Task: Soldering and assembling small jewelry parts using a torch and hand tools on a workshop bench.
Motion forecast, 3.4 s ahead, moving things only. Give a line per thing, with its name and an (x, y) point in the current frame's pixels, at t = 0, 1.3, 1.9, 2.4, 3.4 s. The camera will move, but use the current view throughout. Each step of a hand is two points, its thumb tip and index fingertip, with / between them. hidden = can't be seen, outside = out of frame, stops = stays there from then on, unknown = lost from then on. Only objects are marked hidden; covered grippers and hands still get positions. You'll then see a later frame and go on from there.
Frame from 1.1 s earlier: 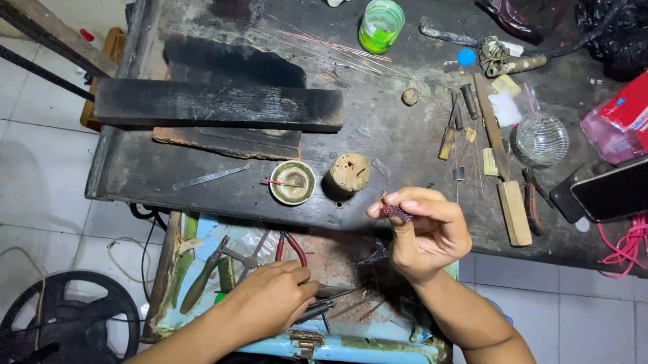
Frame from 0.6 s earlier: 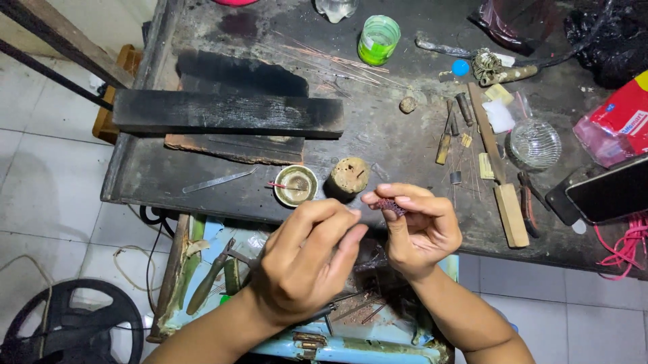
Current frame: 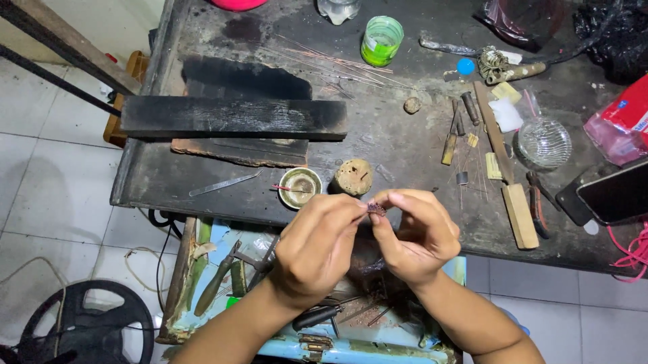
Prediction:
braided copper bracelet: (376, 209) (374, 216) (369, 216) (371, 194) (344, 259)
left hand: (361, 217)/(363, 208) (359, 223)/(358, 213) (352, 220)/(350, 209) (348, 188)/(352, 186) (410, 245)/(402, 250)
right hand: (373, 216)/(394, 200) (376, 226)/(407, 206) (379, 229)/(419, 210) (383, 200)/(419, 196) (363, 275)/(388, 245)

